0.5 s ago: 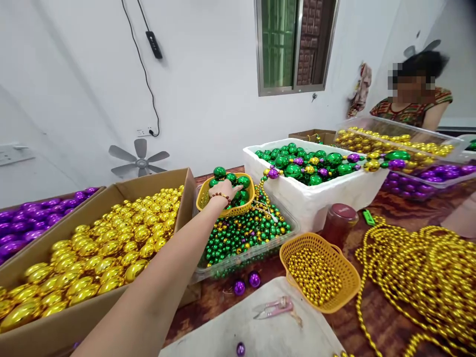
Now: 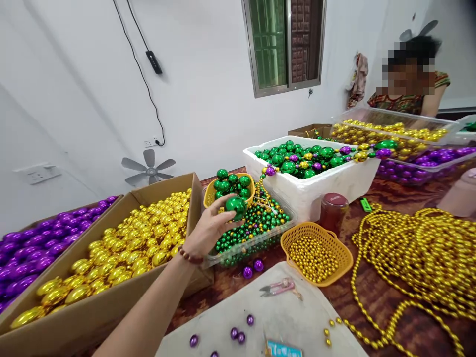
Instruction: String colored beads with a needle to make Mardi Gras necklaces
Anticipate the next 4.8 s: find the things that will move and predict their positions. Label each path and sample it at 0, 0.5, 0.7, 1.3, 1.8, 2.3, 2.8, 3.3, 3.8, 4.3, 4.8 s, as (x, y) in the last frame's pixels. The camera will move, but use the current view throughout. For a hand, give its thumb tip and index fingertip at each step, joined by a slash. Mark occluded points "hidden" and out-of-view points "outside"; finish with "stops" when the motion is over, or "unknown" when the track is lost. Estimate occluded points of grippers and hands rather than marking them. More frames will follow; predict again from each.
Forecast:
large green bead: (236, 207) (231, 306) (228, 311) (229, 321) (226, 322) (225, 322) (228, 330) outside outside outside outside
small purple bead: hidden hidden hidden hidden hidden hidden hidden hidden (232, 341) (234, 325) (227, 346)
left hand: (237, 211)/(237, 196) (221, 300)/(230, 291) (220, 306)/(228, 296) (218, 316)/(230, 308) (215, 319)/(226, 305) (215, 319)/(223, 301) (217, 330)/(224, 306) outside/(235, 328) outside/(248, 354) (240, 332)/(243, 327) (224, 344)/(232, 333)

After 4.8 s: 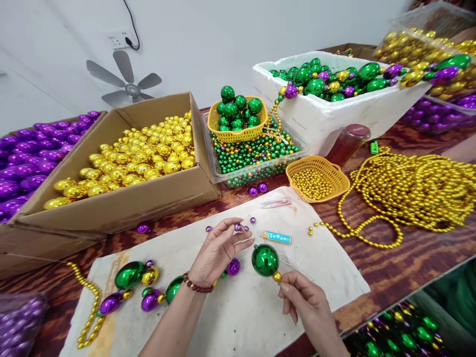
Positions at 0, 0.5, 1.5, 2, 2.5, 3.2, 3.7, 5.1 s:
long beading needle: (262, 255) (263, 256) hidden hidden hidden (242, 256) (242, 254) (256, 237)
small gold bead: (277, 277) (280, 280) hidden hidden (289, 259) stops
large green bead: (265, 260) (267, 263) (266, 270) hidden hidden (277, 262) stops
small purple bead: (237, 227) (240, 229) hidden hidden hidden (261, 271) stops
medium gold bead: hidden hidden hidden hidden (199, 206) (220, 218) (223, 219) (263, 254)
left hand: (235, 226)/(240, 221) (238, 230)/(243, 216) (248, 241)/(257, 244) (176, 163)/(167, 168) (189, 205)/(201, 189) (215, 221)/(217, 209) (217, 222)/(219, 207) (244, 226)/(249, 219)
right hand: (282, 280)/(280, 293) (285, 283)/(285, 297) (262, 262)/(253, 264) unknown

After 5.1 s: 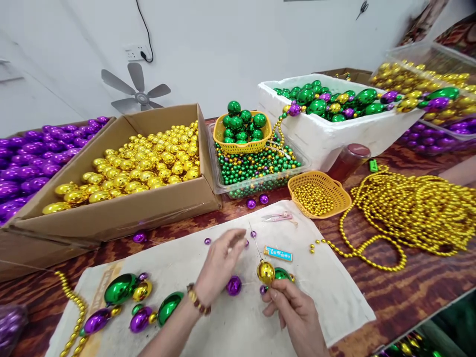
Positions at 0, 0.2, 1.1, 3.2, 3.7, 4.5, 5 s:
long beading needle: (259, 253) (259, 254) (250, 264) hidden hidden (250, 265) (252, 266)
medium gold bead: (266, 272) (265, 276) (259, 286) hidden hidden (259, 285) (260, 283)
medium purple bead: (251, 203) (251, 203) (230, 225) hidden hidden (224, 241) (228, 238)
small green bead: hidden hidden hidden hidden hidden (232, 227) (246, 255)
left hand: (247, 241)/(252, 234) (254, 206)/(253, 199) (225, 223)/(230, 218) (251, 164)/(248, 165) (253, 158)/(252, 159) (231, 219)/(238, 222) (225, 227)/(234, 223)
right hand: (273, 288)/(267, 291) (273, 292)/(267, 297) (268, 303)/(263, 313) unknown

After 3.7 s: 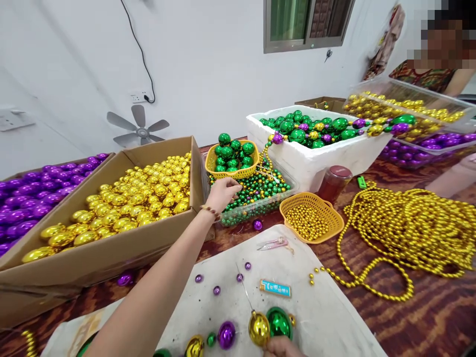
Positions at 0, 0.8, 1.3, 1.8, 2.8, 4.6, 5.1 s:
long beading needle: hidden (243, 309) (245, 310) (236, 312) (227, 313) hidden hidden
medium gold bead: hidden (254, 336) (254, 332) (251, 344) (243, 352) hidden hidden
medium purple bead: hidden (212, 283) (216, 279) (213, 270) (204, 275) hidden hidden
small green bead: hidden (222, 264) (239, 296) (239, 320) (233, 326) hidden hidden
left hand: (243, 187)/(242, 187) (221, 255)/(228, 257) (214, 265)/(223, 260) (208, 259)/(219, 260) (200, 270)/(210, 257) (234, 181)/(238, 182) (233, 224)/(243, 221)

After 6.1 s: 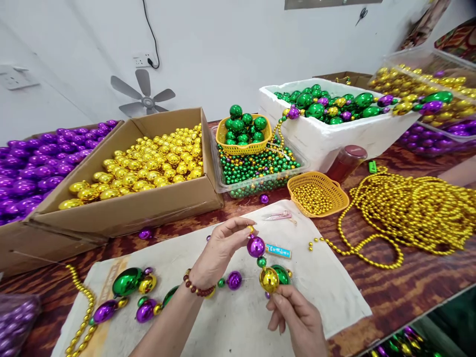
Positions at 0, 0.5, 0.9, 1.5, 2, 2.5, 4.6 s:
long beading needle: (260, 258) (265, 240) (288, 225) (324, 202) (341, 191) (432, 152) hidden
small gold bead: (289, 274) (289, 274) (289, 274) (289, 274) (280, 275) hidden (249, 339)
large green bead: (279, 277) (279, 277) (279, 277) (279, 277) (272, 260) (261, 317) (261, 317)
medium gold bead: (269, 280) (264, 264) (259, 258) (268, 265) (267, 255) (287, 266) (258, 285)
medium purple bead: (256, 246) (264, 234) (277, 240) (281, 250) (287, 246) (302, 262) (238, 273)
small green bead: (262, 262) (262, 249) hidden hidden hidden hidden (249, 275)
small gold bead: (251, 230) (266, 219) hidden hidden hidden hidden hidden
partly strung multicolored bead necklace: (146, 299) (146, 299) (146, 299) (146, 299) (146, 299) (146, 299) (139, 307)
left hand: (249, 228)/(253, 224) (266, 214)/(272, 212) (289, 222)/(290, 217) (299, 232)/(299, 238) (312, 233)/(310, 241) (320, 243)/(324, 246) (235, 261)/(240, 263)
right hand: (277, 292)/(272, 303) (276, 278)/(269, 280) (288, 219)/(283, 220) (319, 206)/(315, 205) (317, 211)/(314, 211) (407, 201)/(400, 202) unknown

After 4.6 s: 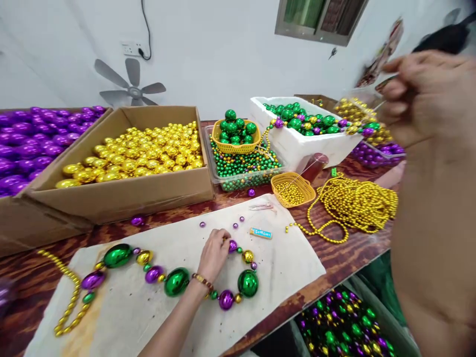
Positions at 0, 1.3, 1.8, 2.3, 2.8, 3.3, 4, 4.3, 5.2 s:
long beading needle: hidden hidden (267, 209) (249, 219) (237, 231) (236, 228) (247, 212) (233, 171) (204, 227)
large green bead: hidden hidden (241, 135) (230, 193) (218, 196) (225, 203) (250, 219) (238, 181) (209, 233)
small purple bead: (219, 229) (219, 229) (219, 229) (219, 229) hidden hidden (219, 231) (213, 221) (186, 203)
left hand: (228, 238)/(232, 240) (241, 128)/(238, 124) (246, 133)/(242, 127) (223, 188)/(227, 185) (208, 189)/(218, 189) (217, 200)/(220, 189) (219, 232)/(223, 232) (217, 222)/(219, 220) (183, 201)/(184, 200)

